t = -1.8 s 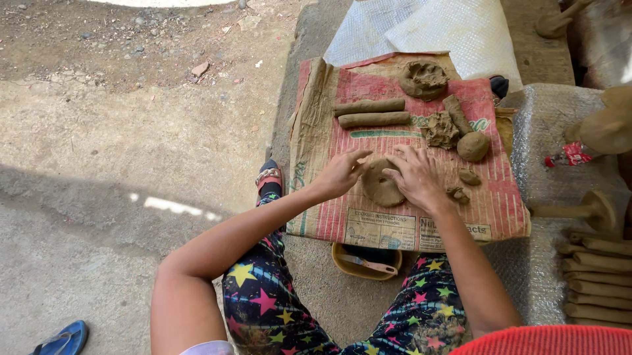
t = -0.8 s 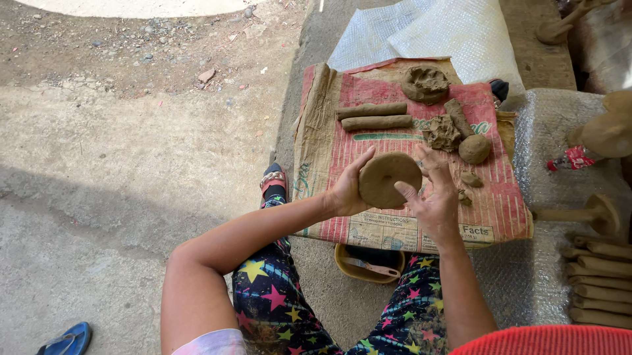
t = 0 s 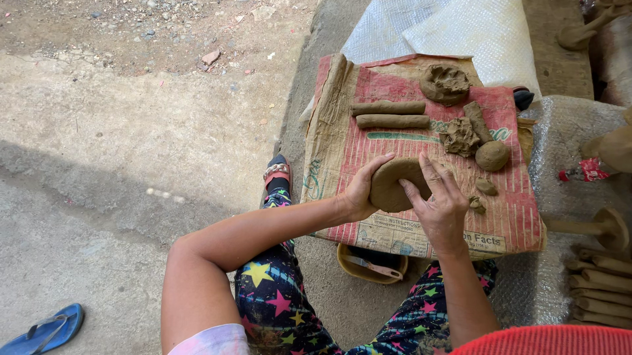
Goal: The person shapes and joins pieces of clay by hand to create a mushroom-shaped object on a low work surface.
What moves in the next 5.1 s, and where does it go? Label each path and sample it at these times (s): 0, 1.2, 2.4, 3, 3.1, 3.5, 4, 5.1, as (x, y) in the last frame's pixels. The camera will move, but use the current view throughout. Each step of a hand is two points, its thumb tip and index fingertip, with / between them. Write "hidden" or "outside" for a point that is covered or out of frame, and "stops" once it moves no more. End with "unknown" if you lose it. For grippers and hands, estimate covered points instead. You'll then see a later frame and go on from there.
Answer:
round clay disc: (399, 184) (394, 173) (398, 173) (402, 177) (403, 177) (405, 185) (427, 200) (423, 193)
small clay scrap: (486, 186) (486, 186) hidden (493, 194) (492, 195) (488, 195) hidden (407, 188)
left hand: (387, 155)/(410, 164) (373, 152)/(401, 155) (376, 150)/(402, 158) (368, 148)/(393, 154) (368, 148)/(393, 154) (379, 145)/(403, 151) (388, 156)/(413, 165) (391, 164)/(413, 172)
right hand: (403, 184)/(421, 157) (398, 182)/(427, 155) (463, 186)/(471, 172) (485, 193)/(492, 186) (485, 194)/(491, 187) (494, 213)/(492, 197) (488, 194)/(496, 191) (412, 184)/(430, 164)

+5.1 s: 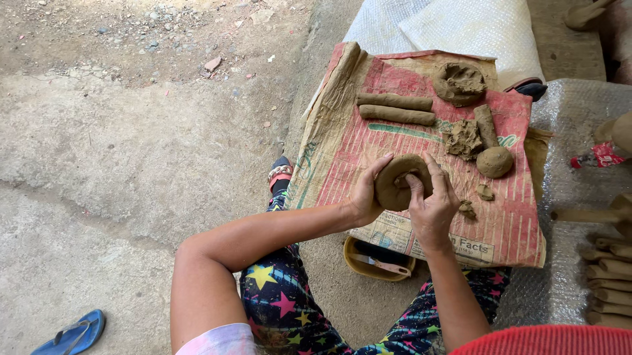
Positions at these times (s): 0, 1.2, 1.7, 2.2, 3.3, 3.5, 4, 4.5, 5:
round clay disc: (402, 182) (397, 178) (394, 172) (399, 180) (407, 203) (405, 209) (401, 193) (393, 180) (396, 201)
left hand: (386, 156)/(410, 162) (376, 147)/(400, 154) (372, 144)/(401, 149) (378, 151)/(404, 156) (386, 167)/(416, 179) (388, 170)/(416, 182) (384, 163)/(407, 175) (382, 175)/(395, 161) (375, 153)/(405, 175)
right hand: (408, 175)/(425, 153) (392, 180)/(423, 148) (396, 184)/(439, 142) (411, 173)/(427, 149) (430, 230)/(440, 183) (436, 228)/(441, 188) (459, 166)/(452, 165) (403, 169)/(401, 150) (403, 174)/(399, 169)

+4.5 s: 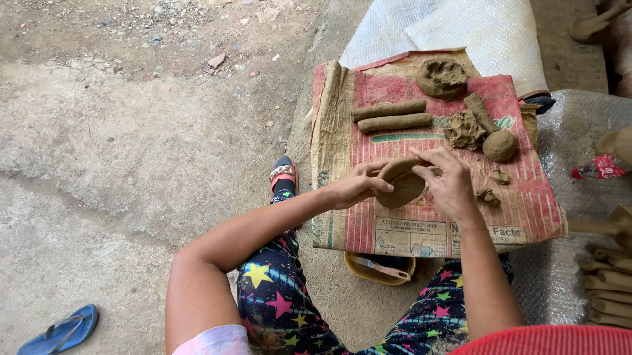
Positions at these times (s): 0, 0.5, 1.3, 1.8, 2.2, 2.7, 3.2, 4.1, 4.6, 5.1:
round clay disc: (400, 182) (403, 203) (404, 180) (403, 181) (403, 180) (405, 180) (405, 181) (406, 185) (406, 189) (406, 180)
left hand: (389, 177)/(401, 164) (383, 155)/(412, 177) (383, 154)/(404, 161) (383, 154)/(407, 160) (382, 154)/(406, 162) (385, 156)/(410, 161) (388, 157)/(411, 164) (389, 158)/(412, 165) (391, 161)/(413, 168) (387, 157)/(412, 162)
right hand: (411, 172)/(409, 152) (411, 177)/(407, 171) (380, 196)/(454, 152) (393, 189)/(465, 152) (385, 188)/(461, 152) (376, 189)/(456, 155) (390, 187)/(452, 152) (398, 179)/(447, 149) (406, 173)/(445, 149) (406, 183)/(432, 152)

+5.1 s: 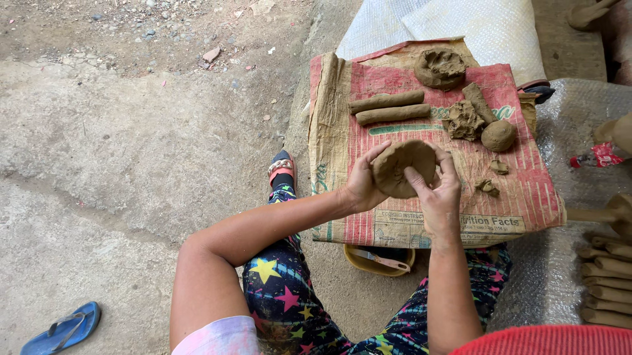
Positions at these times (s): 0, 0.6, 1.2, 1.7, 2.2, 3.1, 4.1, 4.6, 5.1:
round clay disc: (404, 169) (397, 172) (398, 163) (400, 168) (396, 165) (391, 175) (393, 177) (395, 174) (397, 167)
left hand: (385, 145)/(410, 151) (385, 137)/(415, 152) (382, 137)/(404, 145) (387, 142)/(408, 149) (384, 141)/(405, 149) (384, 144)/(411, 156) (384, 148)/(406, 156) (370, 131)/(377, 135) (337, 119)/(341, 118)
right hand: (405, 172)/(431, 141) (405, 158)/(422, 124) (387, 162)/(433, 136) (410, 157)/(424, 146) (423, 160)/(427, 145) (393, 179)/(411, 135) (417, 155)/(422, 134) (413, 171)/(417, 148) (383, 110)/(375, 100)

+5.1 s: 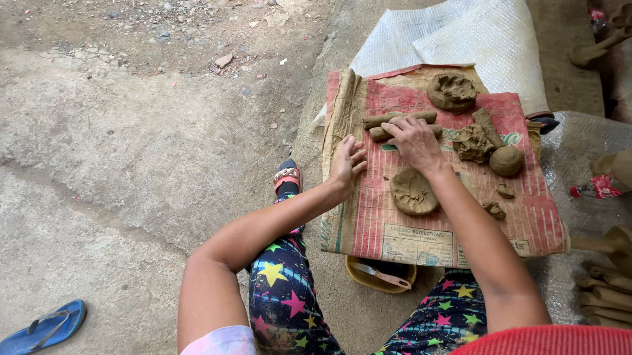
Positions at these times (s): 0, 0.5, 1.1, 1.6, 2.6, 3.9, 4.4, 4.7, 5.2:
thick clay roll: (405, 132) (421, 140) (413, 200) (409, 207) (415, 205) (422, 195) (420, 205) (410, 179) (474, 177)
left hand: (350, 139)/(352, 138) (412, 173)/(398, 118) (411, 210)/(418, 182) (399, 214)/(410, 193) (397, 201)/(409, 182) (432, 221)/(434, 193) (434, 214)/(436, 204) (411, 156)/(432, 172) (388, 170)/(386, 178)
right hand: (394, 135)/(387, 124) (416, 147)/(427, 135) (439, 213)/(424, 192) (440, 214)/(418, 202) (430, 216)/(426, 200) (425, 196)/(435, 195) (437, 186)/(442, 177) (426, 211)/(422, 199) (474, 167)/(486, 157)

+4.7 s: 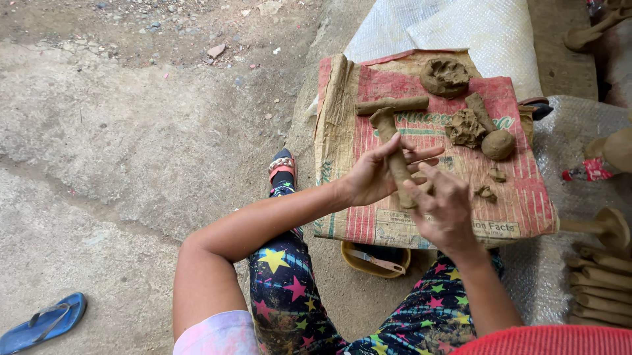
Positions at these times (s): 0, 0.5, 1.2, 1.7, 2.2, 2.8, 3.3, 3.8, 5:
round clay disc: (405, 168) (405, 168) (400, 155) (400, 156) (404, 161) (407, 152) (410, 164) (407, 154) (428, 148)
thick clay roll: (395, 159) (458, 155) (417, 168) (422, 170) (418, 161) (416, 160) (415, 165) (416, 161) (429, 168)
left hand: (398, 137)/(419, 152) (377, 153)/(376, 161) (390, 181)/(385, 159) (389, 188)/(385, 157) (390, 188)/(387, 156) (394, 185)/(385, 156) (396, 187)/(389, 157) (401, 184)/(389, 154) (406, 187)/(404, 162)
right hand: (414, 192)/(409, 180) (461, 145)/(472, 134) (398, 178)/(402, 169) (404, 184)/(403, 173) (399, 178)/(400, 169) (399, 175)/(402, 162) (401, 183)/(398, 163) (397, 173)/(404, 161) (415, 178)/(422, 156)

